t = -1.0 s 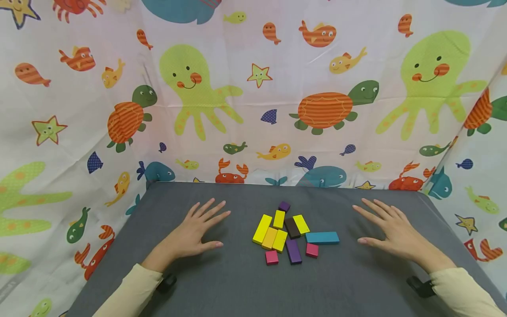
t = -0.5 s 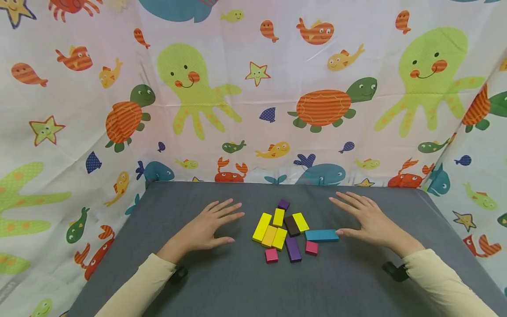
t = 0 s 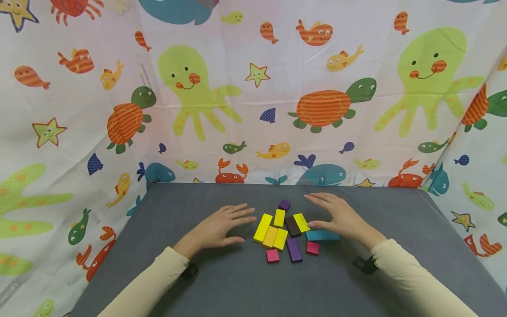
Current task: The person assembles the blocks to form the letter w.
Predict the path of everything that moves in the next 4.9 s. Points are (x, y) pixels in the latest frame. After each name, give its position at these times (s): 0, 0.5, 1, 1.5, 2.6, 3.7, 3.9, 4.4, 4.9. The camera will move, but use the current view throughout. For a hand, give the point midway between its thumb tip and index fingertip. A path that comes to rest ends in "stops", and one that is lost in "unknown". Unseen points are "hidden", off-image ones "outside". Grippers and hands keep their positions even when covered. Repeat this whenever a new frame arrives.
long yellow block: (263, 228) (263, 228) (263, 228) (263, 228) (241, 242) (242, 274) stops
short yellow block: (280, 218) (280, 218) (280, 218) (279, 218) (279, 217) (253, 234) (250, 236) (245, 238) (239, 242)
left hand: (252, 229) (261, 230) (265, 232) (266, 230) (245, 245) (247, 279) (247, 280) (245, 282) (242, 297)
right hand: (308, 210) (289, 212) (281, 214) (281, 217) (281, 217) (255, 233) (252, 235) (247, 237) (242, 240)

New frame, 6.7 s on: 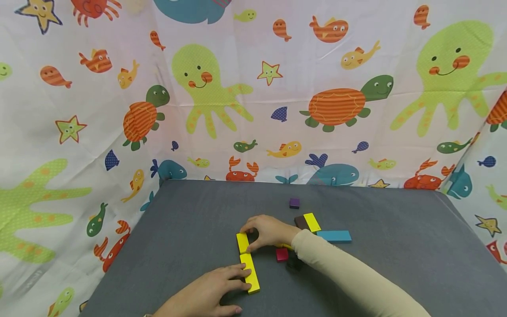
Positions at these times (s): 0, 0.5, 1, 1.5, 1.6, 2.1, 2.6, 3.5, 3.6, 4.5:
small pink square block: (282, 254) (282, 254) (282, 254) (282, 254) (282, 254) (282, 254) (282, 254) (283, 257) (282, 257) (277, 284)
right hand: (245, 241) (244, 242) (244, 242) (244, 240) (245, 238) (270, 243) (285, 255) (287, 256) (286, 256) (281, 282)

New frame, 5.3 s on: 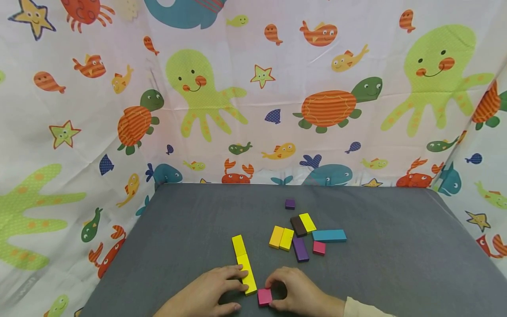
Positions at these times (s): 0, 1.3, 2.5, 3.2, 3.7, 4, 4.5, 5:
small pink square block: (265, 298) (256, 302) stops
right hand: (268, 295) (261, 302) (261, 299) (281, 232) (279, 235) stops

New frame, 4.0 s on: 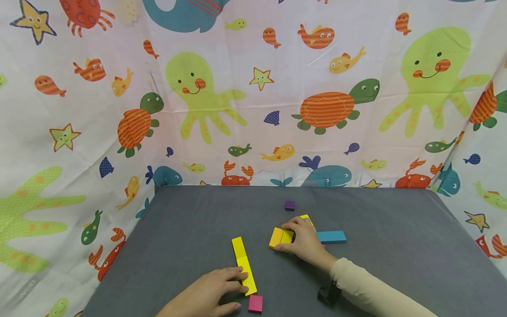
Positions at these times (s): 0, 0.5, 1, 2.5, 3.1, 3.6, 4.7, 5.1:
light orange block: (276, 238) (276, 238) (276, 237) (274, 263) (271, 279) (268, 280) stops
right hand: (279, 237) (279, 237) (278, 237) (276, 262) (273, 279) (269, 281) stops

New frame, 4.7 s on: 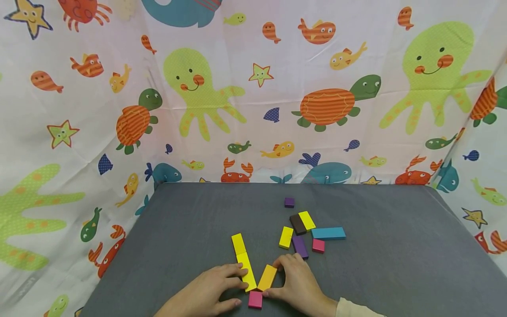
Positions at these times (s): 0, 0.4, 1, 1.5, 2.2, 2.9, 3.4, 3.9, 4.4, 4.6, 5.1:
short yellow block: (286, 237) (286, 237) (286, 237) (286, 237) (286, 237) (286, 238) (286, 237) (286, 237) (282, 242) (280, 249) (278, 255)
right hand: (269, 280) (268, 281) (269, 281) (269, 279) (287, 241) (288, 236) (288, 237) (288, 237) (284, 242) (282, 248) (280, 254)

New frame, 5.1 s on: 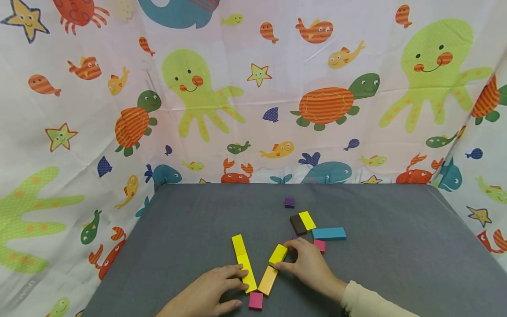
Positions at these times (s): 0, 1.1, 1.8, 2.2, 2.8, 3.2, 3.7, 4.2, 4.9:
small purple square block: (290, 203) (290, 203) (290, 203) (290, 203) (290, 203) (290, 203) (289, 203) (290, 202) (282, 214)
right hand: (280, 255) (280, 256) (280, 255) (280, 256) (285, 236) (295, 199) (293, 200) (294, 201) (286, 214)

